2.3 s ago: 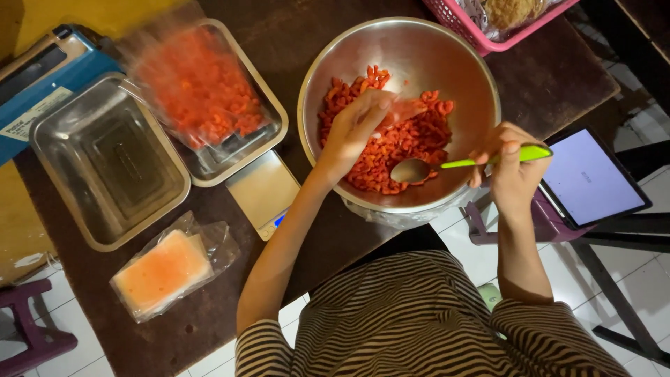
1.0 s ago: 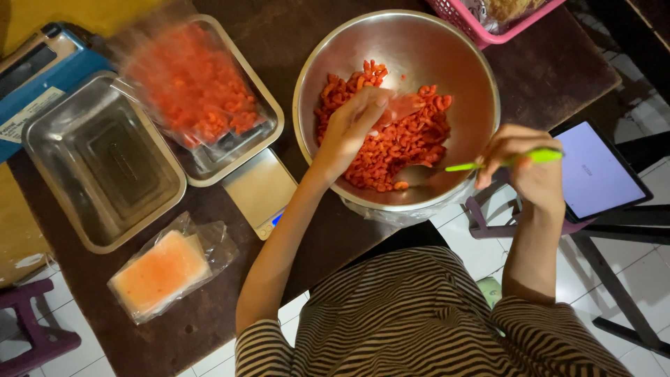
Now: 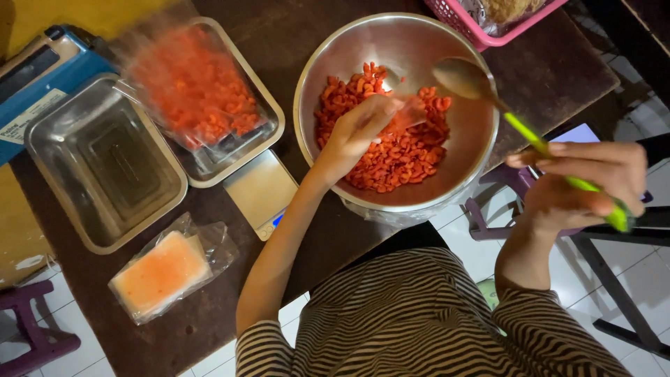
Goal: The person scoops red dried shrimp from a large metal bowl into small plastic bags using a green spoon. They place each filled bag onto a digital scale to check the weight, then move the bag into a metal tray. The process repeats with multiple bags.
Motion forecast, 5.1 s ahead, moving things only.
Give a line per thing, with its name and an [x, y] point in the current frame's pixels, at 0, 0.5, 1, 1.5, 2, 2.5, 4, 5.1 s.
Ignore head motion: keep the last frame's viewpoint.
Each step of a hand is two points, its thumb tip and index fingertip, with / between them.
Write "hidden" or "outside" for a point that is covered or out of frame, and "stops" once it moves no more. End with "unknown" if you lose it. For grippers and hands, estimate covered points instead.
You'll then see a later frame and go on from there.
green-handled metal spoon: [515, 123] [467, 164] [464, 163] [496, 152] [501, 132] [530, 130] [471, 160] [512, 136]
small clear plastic bag of dried shrimp: [402, 114] [398, 111] [398, 111] [398, 112] [405, 118] [367, 100] [376, 99] [382, 111]
left hand: [390, 113]/[407, 109] [385, 107]/[403, 102] [385, 107]/[400, 104] [387, 108]/[401, 108] [394, 118]/[411, 110] [337, 81]/[381, 80] [388, 112]/[400, 96] [399, 143]/[403, 112]
right hand: [598, 216]/[556, 167] [505, 171]/[486, 162] [516, 137]/[491, 151] [600, 122]/[546, 134] [591, 194]/[562, 157] [613, 193]/[648, 185] [537, 135]/[495, 146] [631, 110]/[574, 127]

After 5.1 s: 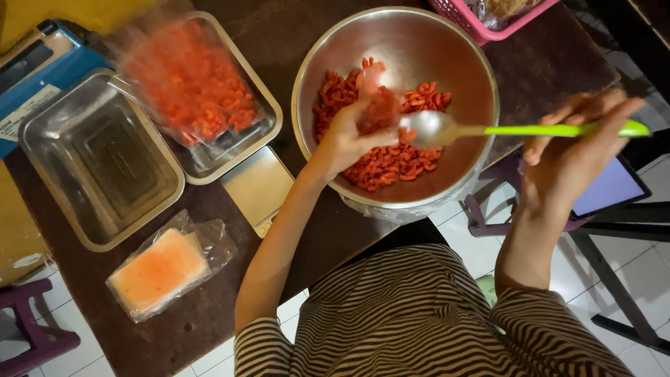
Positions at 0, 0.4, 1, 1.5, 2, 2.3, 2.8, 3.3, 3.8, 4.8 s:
green-handled metal spoon: [513, 131] [495, 108] [516, 117] [505, 124] [519, 122] [504, 123] [519, 126] [512, 125] [507, 125] [538, 100]
small clear plastic bag of dried shrimp: [381, 107] [390, 116] [394, 125] [409, 140] [406, 140] [406, 145] [409, 152] [404, 142] [405, 141] [404, 119]
left hand: [398, 139]/[402, 108] [403, 150]/[408, 118] [405, 158]/[415, 130] [409, 171]/[418, 147] [406, 168]/[411, 157] [407, 171]/[414, 157] [403, 177]/[418, 160] [408, 163]/[413, 160] [408, 164]/[413, 160] [399, 135]/[408, 143]
right hand: [634, 104]/[576, 122] [602, 155]/[552, 132] [631, 167]/[572, 127] [622, 129]/[560, 106] [659, 136]/[583, 116] [643, 161]/[543, 130] [634, 123]/[594, 125] [651, 145]/[562, 122] [634, 153]/[545, 124] [669, 127]/[592, 112]

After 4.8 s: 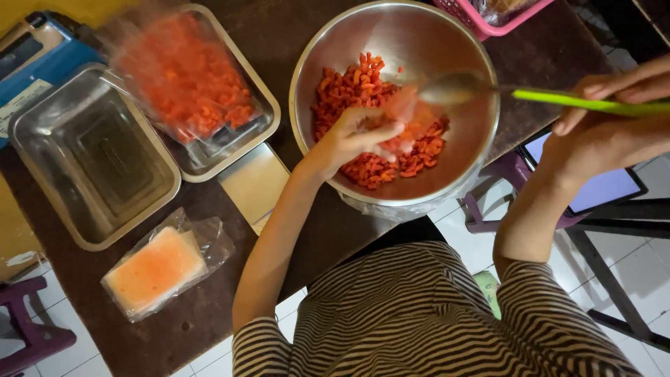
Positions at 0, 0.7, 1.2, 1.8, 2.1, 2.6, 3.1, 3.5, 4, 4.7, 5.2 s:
green-handled metal spoon: [539, 96] [424, 157] [420, 168] stops
small clear plastic bag of dried shrimp: [405, 115] [393, 103] [378, 105] [379, 104] [353, 104] [232, 205] [248, 198] [242, 201] [242, 198] [238, 190] [223, 199]
left hand: [400, 131]/[409, 139] [401, 104]/[401, 96] [402, 116]/[401, 100] [397, 102]/[400, 95] [375, 118]/[362, 85] [253, 200]/[226, 175] [232, 193]/[218, 179] [218, 195]/[191, 175] [216, 195]/[202, 171] [255, 211]/[243, 194] [232, 233]/[224, 214]
right hand: outside/[595, 108] [414, 207]/[415, 184] [402, 234]/[407, 202] [441, 294]/[407, 204] [512, 348]/[456, 266] [251, 212]/[241, 178] [250, 175]/[241, 180] [245, 175]/[232, 177] [254, 219]/[233, 185] [261, 158]/[240, 153] [258, 161]/[239, 157]

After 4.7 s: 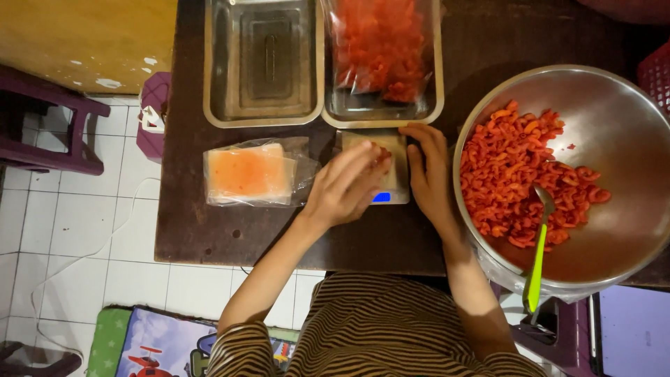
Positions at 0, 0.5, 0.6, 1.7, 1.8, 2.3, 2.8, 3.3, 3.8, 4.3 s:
small clear plastic bag of dried shrimp: [379, 159] [372, 160] [372, 160] [372, 160] [369, 164] [380, 177] [361, 96] [353, 88] [359, 73] [360, 76]
left hand: [382, 187]/[382, 166] [364, 195]/[361, 173] [364, 188]/[361, 169] [349, 150]/[355, 136] [357, 161]/[365, 152] [384, 182]/[380, 177] [340, 153]/[345, 138] [346, 153]/[351, 140] [348, 153]/[353, 144] [352, 152]/[356, 144]
right hand: [415, 145]/[401, 129] [412, 146]/[401, 132] [409, 147]/[401, 132] [411, 149]/[396, 134] [403, 154]/[389, 137] [378, 178]/[373, 164] [372, 98]/[373, 92] [360, 95]/[377, 84] [344, 104]/[340, 93] [346, 105]/[348, 107]

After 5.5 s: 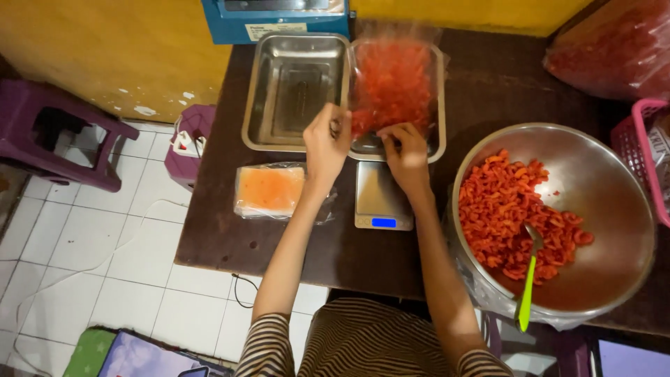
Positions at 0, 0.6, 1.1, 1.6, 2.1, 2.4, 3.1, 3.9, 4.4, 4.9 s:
left hand: [350, 113]/[348, 121] [349, 99]/[348, 104] [356, 110]/[344, 94] [375, 114]/[348, 76] [376, 119]/[345, 71] [373, 125]/[348, 77] [399, 152]/[397, 130] [400, 156]/[400, 135] [353, 178]/[356, 172] [265, 200]/[267, 195]
right hand: [383, 135]/[377, 136] [380, 137]/[373, 137] [394, 128]/[389, 127] [408, 126]/[403, 129] [399, 130]/[400, 131] [400, 130]/[402, 133] [412, 131]/[408, 125] [413, 132]/[409, 132] [416, 133]/[409, 132] [314, 202]/[314, 202]

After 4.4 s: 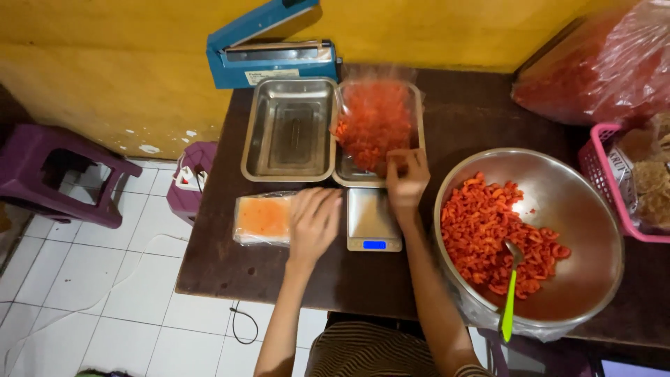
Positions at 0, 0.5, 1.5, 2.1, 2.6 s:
left hand: [339, 199]/[341, 193] [261, 223]/[262, 219] [297, 226]/[287, 209] [307, 229]/[283, 201] [273, 233]/[269, 211]
right hand: [395, 158]/[389, 157] [306, 224]/[306, 224] [305, 223]/[312, 206] [310, 219]/[309, 203] [304, 222]/[312, 202]

